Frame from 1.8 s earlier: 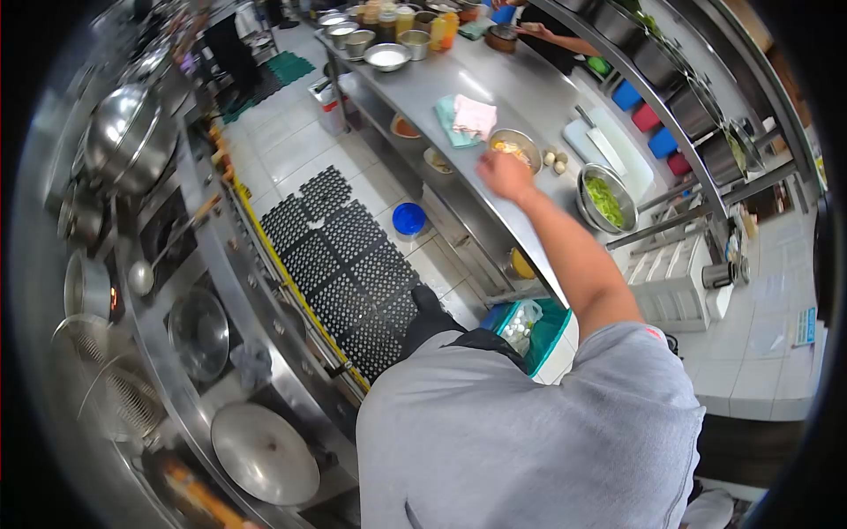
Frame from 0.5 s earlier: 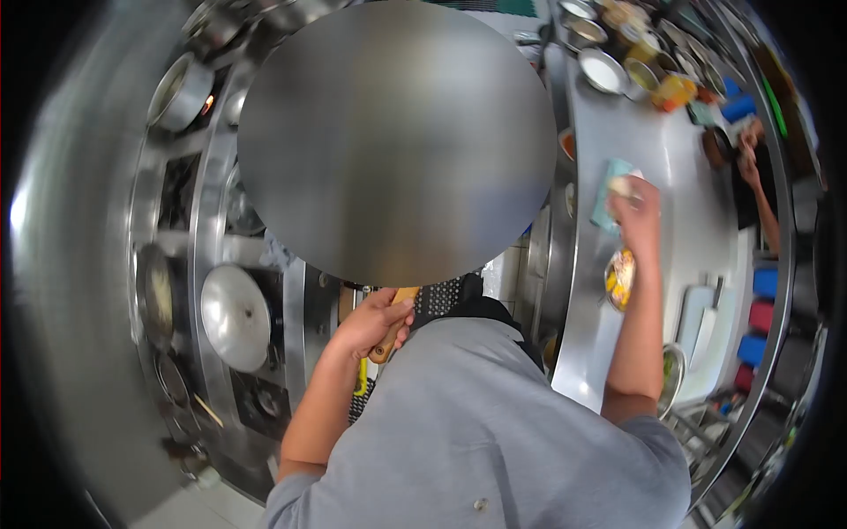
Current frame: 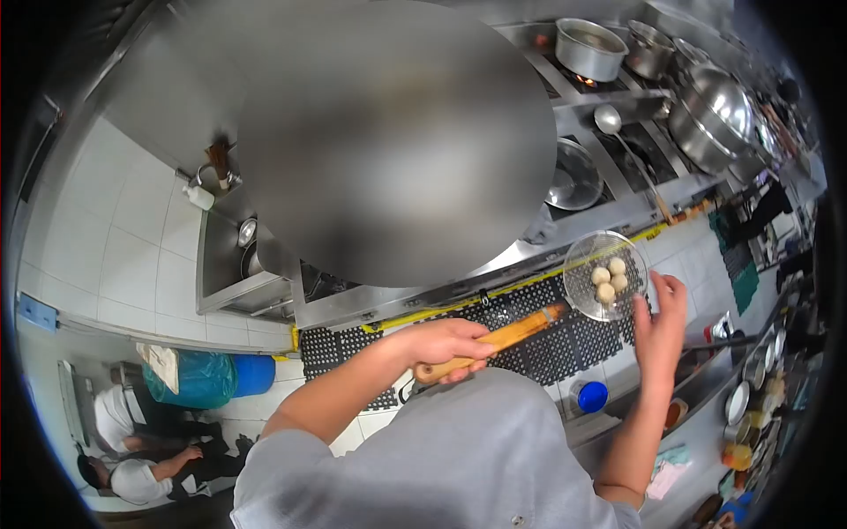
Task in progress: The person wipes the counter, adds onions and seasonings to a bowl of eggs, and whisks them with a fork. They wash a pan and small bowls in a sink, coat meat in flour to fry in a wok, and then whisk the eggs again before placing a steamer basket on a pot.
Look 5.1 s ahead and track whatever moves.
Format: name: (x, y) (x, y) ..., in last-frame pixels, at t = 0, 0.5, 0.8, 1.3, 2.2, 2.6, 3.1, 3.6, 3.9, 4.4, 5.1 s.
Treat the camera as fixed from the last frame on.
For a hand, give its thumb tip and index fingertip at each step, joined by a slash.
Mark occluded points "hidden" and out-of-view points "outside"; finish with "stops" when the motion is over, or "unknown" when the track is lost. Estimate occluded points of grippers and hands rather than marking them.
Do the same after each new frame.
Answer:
wire skimmer with wooden handle: (556, 312) (339, 103) (334, 95) (343, 105) (348, 103) stops
bunch of pale round food balls: (609, 279) (359, 74) (353, 77) (370, 90) (378, 88) (378, 88) hidden hidden hidden hidden hidden
bamboo steamer basket of dumplings: (722, 507) (722, 507) (722, 507) (722, 507) (722, 507) (722, 507) (722, 507) (722, 507) (722, 507) (722, 507) (711, 464)
pink cloth: (666, 479) (666, 479) (666, 479) (666, 479) (666, 479) (666, 479) (666, 479) (666, 479) (666, 479) (665, 479) (653, 492)
left hand: (493, 349)/(488, 357) (309, 127)/(314, 134) (316, 110)/(315, 116) (317, 111)/(319, 118) (300, 103)/(297, 106) (314, 116)/(317, 110) (447, 336)/(451, 336) (531, 376)/(524, 369) (583, 384)/(582, 373) (635, 356)/(632, 351) (767, 120)/(761, 111)
right hand: (641, 303)/(654, 275) (564, 373)/(578, 364) (515, 459)/(521, 450) (510, 437)/(515, 437) (498, 430)/(508, 431) (497, 421)/(508, 422) (513, 420)/(512, 429) (654, 494)/(655, 497) (639, 518)/(642, 520) (669, 471)/(670, 470) (689, 494)/(673, 503)

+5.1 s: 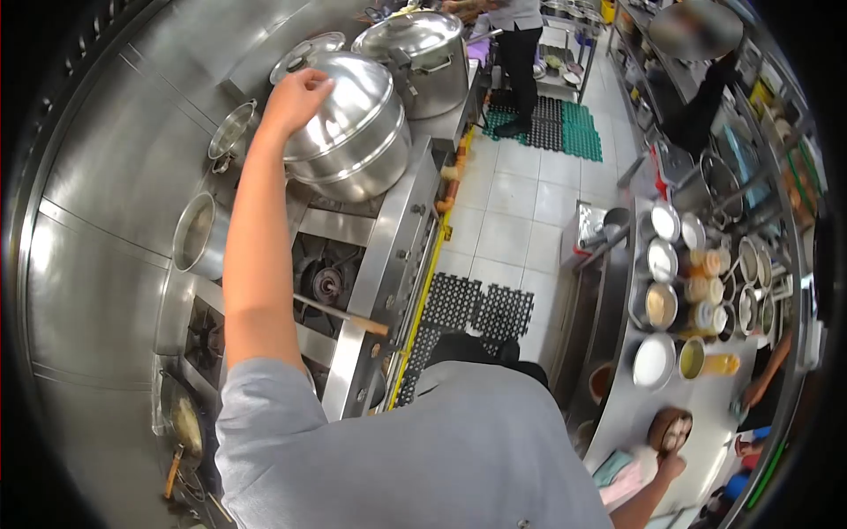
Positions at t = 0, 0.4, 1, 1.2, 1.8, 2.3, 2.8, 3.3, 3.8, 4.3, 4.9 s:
bamboo steamer basket of dumplings: (670, 431) (699, 401) (388, 55) (341, 100) hidden hidden hidden hidden hidden hidden hidden
domed steel steamer lid: (331, 106) (336, 103) (276, 95) (260, 101) (319, 94) (350, 92) stops
metal stove knob: hidden hidden hidden hidden hidden (433, 192) (421, 230) (414, 255) stops
left hand: (333, 85)/(325, 79) (307, 60)/(302, 57) (231, 62)/(235, 69) (219, 67)/(224, 75) (279, 50)/(273, 53) (345, 58)/(328, 56) (411, 246)/(414, 264) (409, 246)/(415, 256) (409, 244)/(416, 255) (485, 272)/(477, 272) (486, 267)/(478, 270)
right hand: (681, 439)/(667, 460) (713, 424)/(712, 429) (405, 37)/(412, 40) (358, 84)/(364, 83) (456, 116)/(452, 117) (572, 268)/(575, 269) (533, 299)/(531, 301) (518, 323)/(516, 323) (519, 324)/(517, 323) (546, 306)/(546, 306) (606, 447)/(618, 447)

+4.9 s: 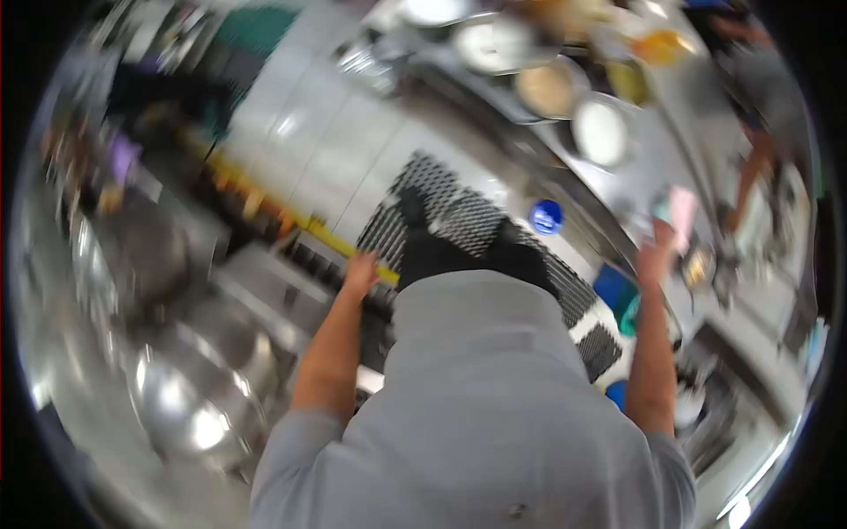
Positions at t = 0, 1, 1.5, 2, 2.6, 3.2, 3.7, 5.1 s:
metal stove knob: (340, 321) (340, 321) (342, 316) (343, 315) (365, 323) hidden hidden hidden
pink cloth: (682, 216) hidden hidden hidden (686, 204) (700, 239) (680, 203) (668, 192)
teal cloth: (662, 212) (676, 213) (681, 214) (684, 211) (660, 203) (682, 254) (679, 240) (716, 259)
metal fork: hidden hidden hidden hidden (692, 299) (692, 299) (700, 296) (704, 279)
left hand: (376, 250)/(377, 259) (448, 281)/(451, 280) (326, 318)/(341, 317) (328, 319)/(343, 319) (426, 271)/(426, 279) (671, 266)/(671, 248) (683, 235)/(683, 214) (695, 245)/(694, 240)
right hand: (646, 235)/(654, 222) (679, 205)/(688, 192) (678, 203)/(687, 195) (673, 203)/(683, 197) (662, 209)/(679, 199) (691, 321)/(698, 318) (703, 312)/(700, 313) (711, 293)/(707, 291)

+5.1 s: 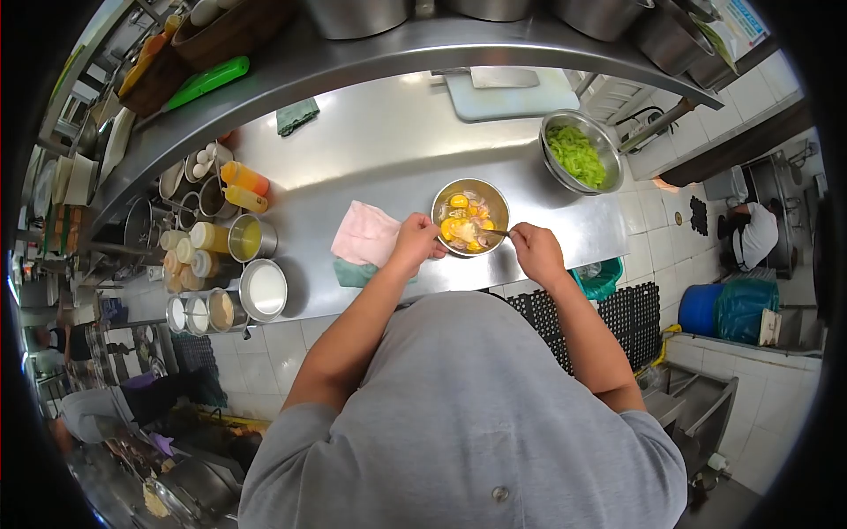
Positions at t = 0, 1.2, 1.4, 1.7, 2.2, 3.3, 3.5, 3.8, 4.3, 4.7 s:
left hand: (439, 228)/(434, 225) (438, 236)/(432, 230) (437, 237)/(432, 229) (437, 237)/(432, 229) (442, 240)/(437, 229) (436, 229)/(430, 230) (434, 222)/(428, 222) (400, 227)/(391, 209) (403, 253)/(385, 228) (400, 252)/(382, 231)
right hand: (517, 232)/(516, 234) (512, 225)/(512, 228) (512, 227)/(512, 230) (516, 228)/(515, 232) (517, 225)/(516, 228) (513, 227)/(513, 231) (510, 229)/(511, 231) (530, 234)/(534, 206) outside outside

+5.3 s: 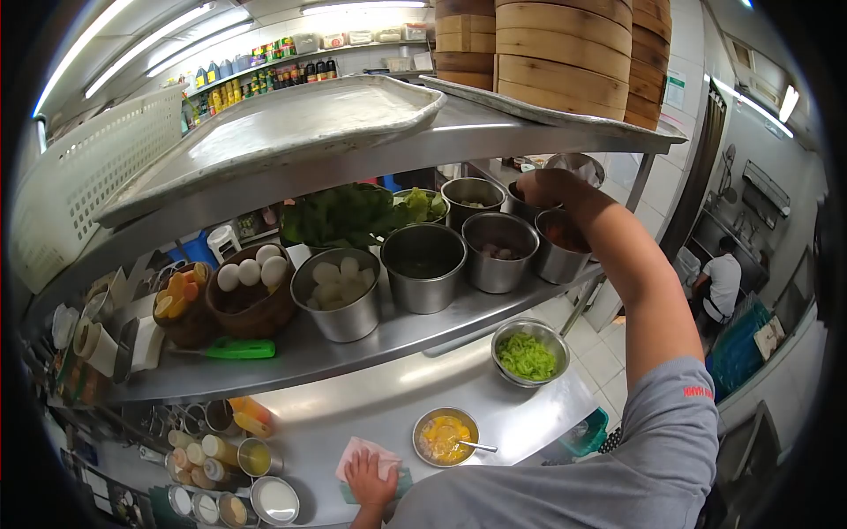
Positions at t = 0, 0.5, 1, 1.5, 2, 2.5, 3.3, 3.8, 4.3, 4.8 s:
pink cloth: (367, 460) (367, 460) (367, 460) (367, 460) (367, 460) (367, 460) (367, 460) (380, 446) (353, 451) (319, 462)
teal cloth: (375, 485) (375, 485) (375, 485) (375, 485) (375, 485) (375, 485) (375, 485) (390, 467) (375, 473) (325, 488)
handful of pale minced seasoning: hidden (522, 179) (553, 182) (478, 419) (444, 433) (444, 433) (444, 433) (444, 433) hidden hidden
left hand: (394, 470)/(377, 456) (394, 469)/(377, 457) (392, 467)/(376, 453) (392, 466)/(376, 452) (391, 466)/(376, 452) (392, 466)/(377, 453) (403, 470)/(382, 447) (399, 461)/(389, 441) (356, 460)/(353, 458) (341, 469)/(322, 458)
right hand: (528, 212)/(525, 202) (526, 197)/(528, 198) (543, 168)/(541, 173) (468, 435)/(467, 429) (451, 412)/(455, 410) (454, 418)/(459, 417) (612, 392)/(615, 386) (507, 438)/(507, 431) (367, 479)/(359, 478) (451, 456)/(454, 442)

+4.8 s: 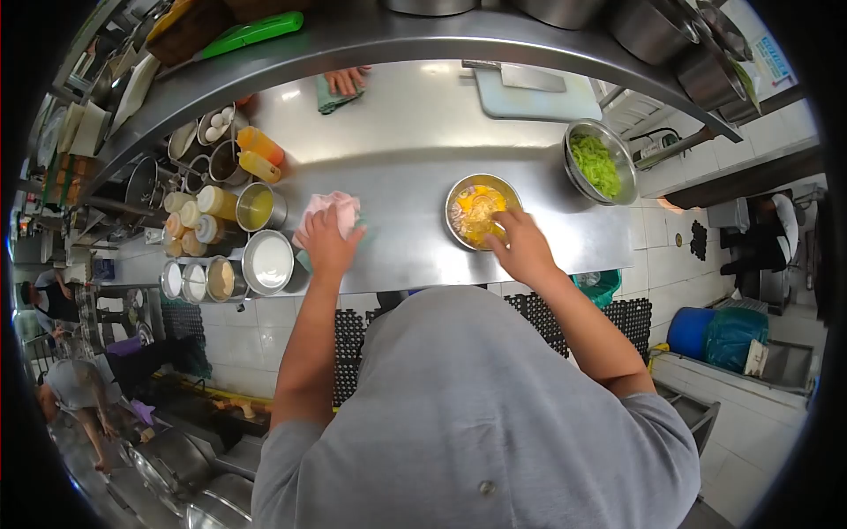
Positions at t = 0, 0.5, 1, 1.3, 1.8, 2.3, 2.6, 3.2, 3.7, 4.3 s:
metal fork: (516, 222) (517, 206) (518, 233) (506, 230) (506, 226) (511, 209) (506, 218) (509, 221) (510, 206) (509, 207)
left hand: (352, 224)/(332, 207) (453, 212)/(447, 209) (459, 224)/(454, 223) (460, 225)/(452, 225) (458, 222)/(449, 220) (453, 213)/(448, 209) (452, 214)/(445, 211) (457, 229)/(450, 225) (459, 221)/(450, 201) (454, 222)/(446, 208)
right hand: (490, 238)/(497, 222) (544, 219)/(541, 215) (538, 236)/(541, 241) (526, 229)/(525, 233) (526, 225)/(524, 228) (528, 215)/(526, 220) (525, 215)/(523, 220) (525, 218)/(522, 222) (529, 212)/(526, 216) (527, 208)/(524, 212)

